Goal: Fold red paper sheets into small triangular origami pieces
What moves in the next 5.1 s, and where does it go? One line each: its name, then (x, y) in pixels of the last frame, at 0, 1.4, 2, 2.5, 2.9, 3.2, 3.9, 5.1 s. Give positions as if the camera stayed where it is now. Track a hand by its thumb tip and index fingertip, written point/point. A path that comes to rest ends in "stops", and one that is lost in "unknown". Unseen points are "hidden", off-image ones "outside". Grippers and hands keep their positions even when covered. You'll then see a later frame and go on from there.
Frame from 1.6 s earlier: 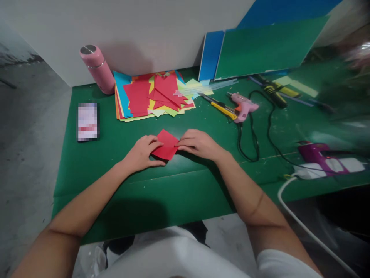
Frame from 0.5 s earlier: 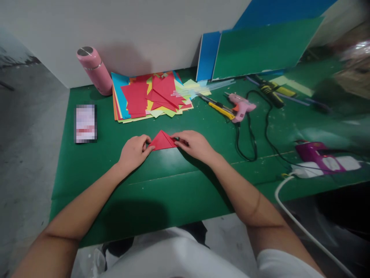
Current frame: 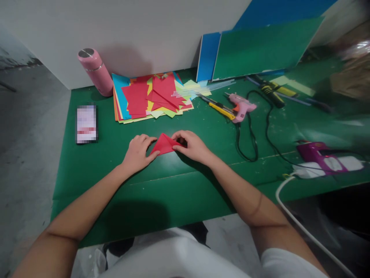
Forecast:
small red folded paper triangle: (164, 144) (171, 139) (171, 139) (166, 148) (162, 143) (159, 144) (155, 139) (163, 149)
left hand: (159, 150)/(157, 142) (149, 138)/(150, 138) (156, 140)/(151, 144) (164, 150)/(163, 150) (161, 144)/(160, 146) (163, 148)/(159, 141) (161, 143)/(154, 140) (160, 149)/(159, 145)
right hand: (172, 146)/(171, 141) (175, 140)/(173, 138) (174, 140)/(175, 141) (167, 149)/(170, 150) (168, 148)/(177, 152) (169, 148)/(174, 153) (173, 143)/(174, 148) (169, 148)/(162, 137)

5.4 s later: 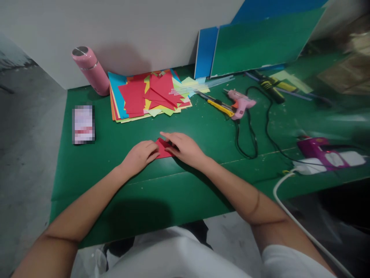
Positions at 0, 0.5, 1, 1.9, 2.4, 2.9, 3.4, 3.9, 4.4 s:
small red folded paper triangle: (162, 148) (162, 149) (161, 148) (162, 148) (162, 148) (161, 149) (158, 150) (157, 144) (157, 142)
left hand: (160, 152)/(158, 154) (158, 150)/(159, 149) (158, 150)/(158, 152) (160, 154)/(159, 155) (159, 158)/(163, 158) (156, 161)/(161, 157) (148, 153)/(156, 151) (149, 120)/(146, 105) (146, 114)/(151, 112)
right hand: (168, 147)/(158, 134) (169, 146)/(159, 140) (168, 149)/(164, 152) (168, 151)/(164, 153) (168, 151)/(164, 153) (172, 147)/(165, 149) (166, 156)/(156, 153) (163, 156)/(159, 145) (163, 154)/(160, 145)

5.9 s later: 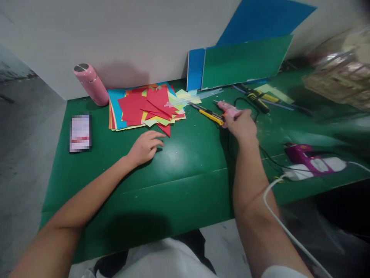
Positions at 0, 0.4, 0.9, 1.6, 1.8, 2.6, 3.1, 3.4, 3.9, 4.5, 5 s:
pink hot glue gun: (230, 110) (244, 92) (155, 121) (160, 123) (162, 122) (165, 121) stops
long translucent glue stick: hidden hidden hidden hidden hidden (226, 126) (226, 124) (223, 128) (222, 132) (238, 131) (226, 131)
left hand: (155, 144)/(163, 148) (173, 143)/(180, 140) (162, 123)/(162, 122) (176, 137)/(166, 127) (177, 141)/(168, 128) (175, 139)/(169, 127) (167, 126)/(166, 130) (164, 125)/(167, 131) (162, 126)/(169, 131) (169, 129)/(168, 132) (172, 129)/(170, 132)
right hand: (226, 116)/(234, 115) (231, 111)/(243, 105) (180, 115)/(175, 111) (178, 106)/(175, 108) (178, 107)/(175, 108) (191, 119)/(182, 117) (187, 121)/(180, 119) (185, 121)/(179, 119) (186, 120)/(178, 117) (188, 124)/(181, 121) (187, 123)/(187, 120)

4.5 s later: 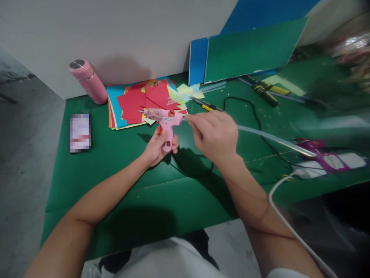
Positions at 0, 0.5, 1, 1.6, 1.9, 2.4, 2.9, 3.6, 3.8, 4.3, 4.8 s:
creased red paper sheet: (157, 97) (157, 97) (157, 97) (157, 97) (157, 97) (157, 97) (157, 97) (157, 97) (157, 97) (158, 103) (147, 123)
pink hot glue gun: (166, 121) (167, 120) (167, 121) (191, 112) (210, 107) (217, 91) (215, 103) stops
long translucent glue stick: (246, 129) (232, 128) (228, 127) (242, 127) (264, 125) (306, 102) (263, 119) stops
left hand: (170, 127)/(169, 130) (174, 127)/(171, 130) (184, 140)/(180, 142) (199, 126)/(198, 136) (223, 118)/(220, 118) (216, 118)/(211, 107) (216, 122)/(215, 115) (165, 126)/(170, 121) (156, 119)/(155, 111) (160, 126)/(157, 120) (150, 128)/(144, 119)
right hand: (190, 121)/(183, 118) (189, 121)/(189, 117) (194, 120)/(185, 109) (195, 118)/(195, 108) (219, 104)/(218, 108) (226, 85)/(229, 90) (224, 100)/(220, 103) (203, 110)/(196, 102) (176, 121)/(172, 111) (179, 109)/(174, 105) (172, 142)/(159, 137)

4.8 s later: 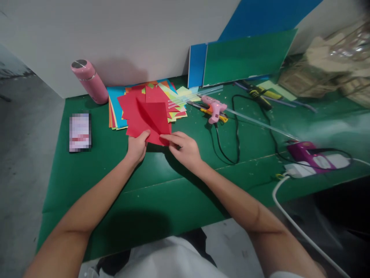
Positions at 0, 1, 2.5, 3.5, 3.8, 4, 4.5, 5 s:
creased red paper sheet: (149, 122) (156, 144) (160, 142) (160, 143) (159, 148) (160, 152) (167, 147) (168, 149)
pink hot glue gun: (216, 107) (216, 107) (225, 104) stops
long translucent glue stick: (257, 122) (257, 122) (272, 118) stops
left hand: (150, 128)/(144, 119) (150, 141)/(144, 126) (151, 141)/(151, 130) (155, 151)/(151, 142) (142, 140)/(149, 145) (161, 153)/(155, 140) (166, 147)/(161, 147) (162, 146)/(150, 143)
right hand: (172, 142)/(159, 137) (168, 149)/(160, 149) (222, 118)/(222, 105) (176, 138)/(175, 144) (172, 139)/(177, 147) (169, 142)/(175, 147) (169, 148)/(167, 146) (168, 151)/(167, 146)

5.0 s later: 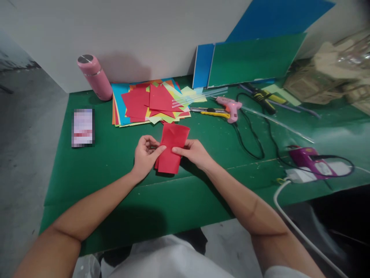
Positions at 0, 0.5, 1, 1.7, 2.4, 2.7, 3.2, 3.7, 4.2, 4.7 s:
creased red paper sheet: (172, 149) (172, 149) (172, 149) (174, 153) (164, 146) stops
left hand: (166, 145)/(153, 142) (166, 147)/(156, 143) (166, 146)/(155, 142) (167, 151)/(171, 142) (157, 144)/(159, 134) (157, 146)/(159, 136) (157, 146)/(159, 137) (157, 147)/(159, 135) (157, 146)/(157, 134) (158, 145)/(159, 142)
right hand: (171, 151)/(170, 146) (171, 150)/(170, 145) (172, 148)/(170, 145) (178, 138)/(176, 141) (171, 148)/(166, 146) (169, 151)/(165, 146) stops

